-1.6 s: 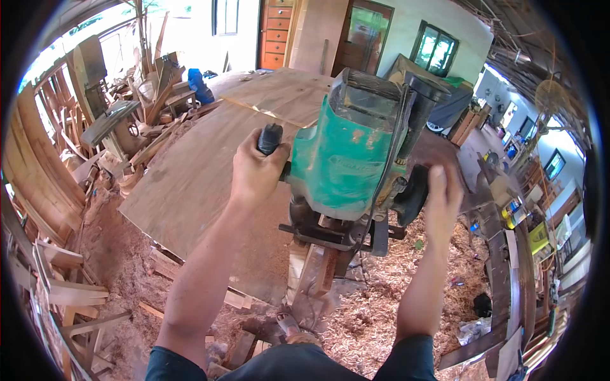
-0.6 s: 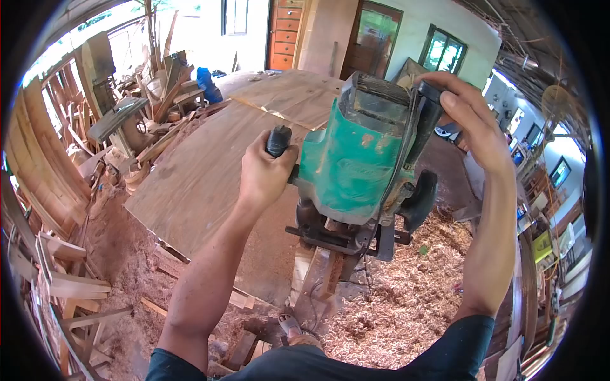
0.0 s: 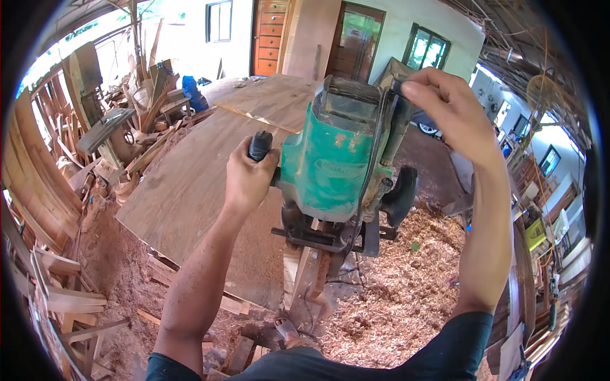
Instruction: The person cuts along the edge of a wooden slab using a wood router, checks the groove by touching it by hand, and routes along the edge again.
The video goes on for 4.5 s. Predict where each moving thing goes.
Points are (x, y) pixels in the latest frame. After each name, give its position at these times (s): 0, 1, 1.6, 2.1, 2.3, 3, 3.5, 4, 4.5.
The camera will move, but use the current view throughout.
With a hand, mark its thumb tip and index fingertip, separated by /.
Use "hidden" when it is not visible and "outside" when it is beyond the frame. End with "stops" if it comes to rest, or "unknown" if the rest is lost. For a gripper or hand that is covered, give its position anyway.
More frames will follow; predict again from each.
right hand: (402, 88)/(405, 90) (399, 88)/(417, 97) (390, 85)/(409, 90) (392, 83)/(415, 95) (402, 83)/(413, 100) (399, 86)/(418, 94) (407, 91)/(421, 101) (394, 85)/(424, 94) (422, 179)/(400, 173)

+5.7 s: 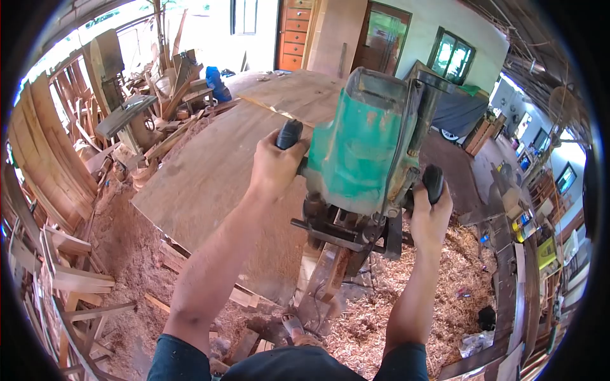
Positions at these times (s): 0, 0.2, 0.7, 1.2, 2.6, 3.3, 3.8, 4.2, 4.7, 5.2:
green plunge wood router: (364, 165) (360, 156) (349, 159) (346, 161) (348, 169) (352, 166) (352, 166) (351, 166) (349, 171) (345, 182)
left hand: (307, 142)/(299, 144) (307, 136)/(300, 140) (297, 136)/(290, 143) (292, 139)/(286, 144) (288, 150)/(280, 146) (292, 147)/(285, 143) (310, 215)/(305, 203) (308, 216)/(311, 208) (305, 222)/(306, 216) (299, 235)/(299, 228)
right hand: (418, 181)/(421, 184) (417, 173)/(420, 176) (409, 175)/(412, 181) (406, 180)/(410, 185) (404, 194)/(408, 194) (413, 188)/(408, 189) (403, 191)/(406, 190) (403, 190)/(407, 189) (404, 199)/(404, 200) (401, 211)/(403, 212)

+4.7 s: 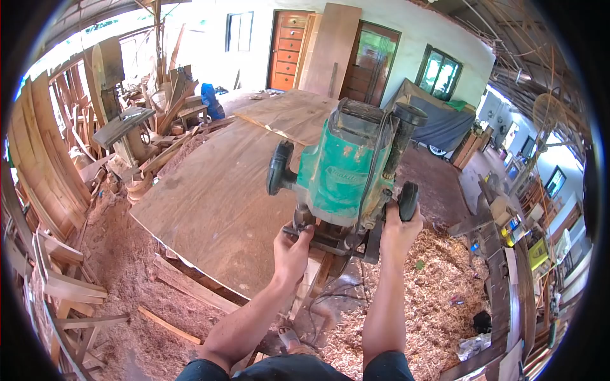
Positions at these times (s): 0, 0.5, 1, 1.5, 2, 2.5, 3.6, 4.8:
green plunge wood router: (348, 180) (345, 189) (342, 195) (342, 197) (341, 198) (338, 203) (342, 195) (349, 173)
left hand: (310, 226)/(309, 221) (305, 237)/(304, 231) (303, 243)/(300, 238) (276, 166)/(276, 162) (279, 163)/(278, 177) (275, 166)/(274, 181) (280, 162)/(278, 170) (297, 144)/(291, 150)
right hand: (395, 201)/(395, 202) (393, 211)/(395, 213) (391, 219)/(393, 220) (391, 217)/(393, 218) (392, 219)/(394, 220) (392, 226)/(393, 225) (393, 217)/(395, 216) (394, 192)/(397, 193)

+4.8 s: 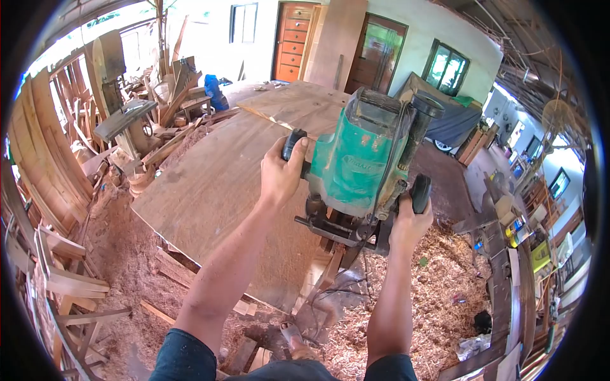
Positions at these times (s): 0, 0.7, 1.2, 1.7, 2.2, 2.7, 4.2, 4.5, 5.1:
green plunge wood router: (360, 171) (362, 163) (364, 159) (363, 158) (363, 155) (363, 150) (368, 133) (369, 129) (369, 124)
left hand: (305, 140)/(299, 146) (309, 134)/(303, 137) (302, 136)/(301, 138) (326, 204)/(326, 203) (329, 196)/(328, 200) (332, 192)/(329, 199) (341, 168)/(339, 179) (343, 165)/(341, 177) (346, 157)/(340, 166)
right hand: (407, 193)/(410, 194) (407, 184)/(409, 186) (406, 179)/(408, 181) (405, 177)/(409, 181) (404, 175)/(406, 178) (404, 170)/(406, 174) (404, 149)/(407, 153) (404, 147)/(407, 150) (403, 141)/(405, 143)

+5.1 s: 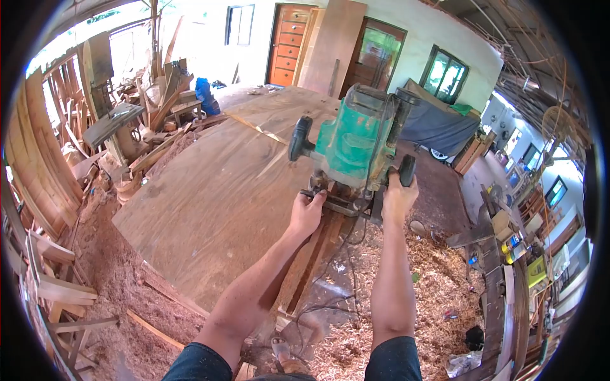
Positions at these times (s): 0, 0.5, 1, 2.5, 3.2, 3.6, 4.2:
green plunge wood router: (355, 149) (357, 143) (355, 142) (357, 131) (359, 126) (360, 125) (362, 118)
left hand: (324, 189)/(318, 199) (326, 182)/(323, 193) (323, 183)/(325, 191) (329, 171)/(331, 179) (332, 162)/(333, 173) (333, 159)/(335, 167) (338, 149)/(339, 157)
right hand: (394, 171)/(398, 172) (394, 163)/(397, 166) (394, 161)/(399, 164) (394, 152)/(396, 154) (393, 143)/(396, 147) (393, 143)/(395, 145) (391, 135)/(394, 136)

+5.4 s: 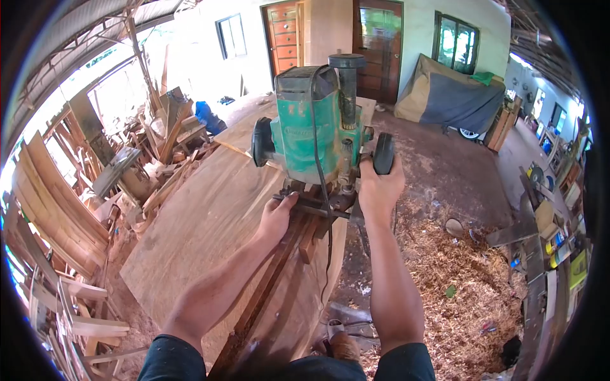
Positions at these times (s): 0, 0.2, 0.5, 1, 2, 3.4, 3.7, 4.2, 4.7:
green plunge wood router: (315, 139) (317, 136) (321, 130) (325, 125) (331, 117) (336, 109) (339, 107) (340, 104) (342, 102)
left hand: (293, 193)/(297, 202) (296, 186)/(301, 196) (300, 181)/(305, 190) (305, 174)/(310, 184) (311, 163)/(316, 173) (318, 152)/(321, 162) (321, 149)/(325, 156) (322, 144)/(325, 155) (325, 142)/(327, 152)
right hand: (366, 156)/(374, 156) (367, 152)/(375, 152) (370, 146)/(378, 145) (372, 139)/(379, 140) (375, 131)/(381, 132) (376, 120)/(382, 123) (377, 117)/(383, 119) (378, 113)/(384, 117) (379, 110)/(385, 113)

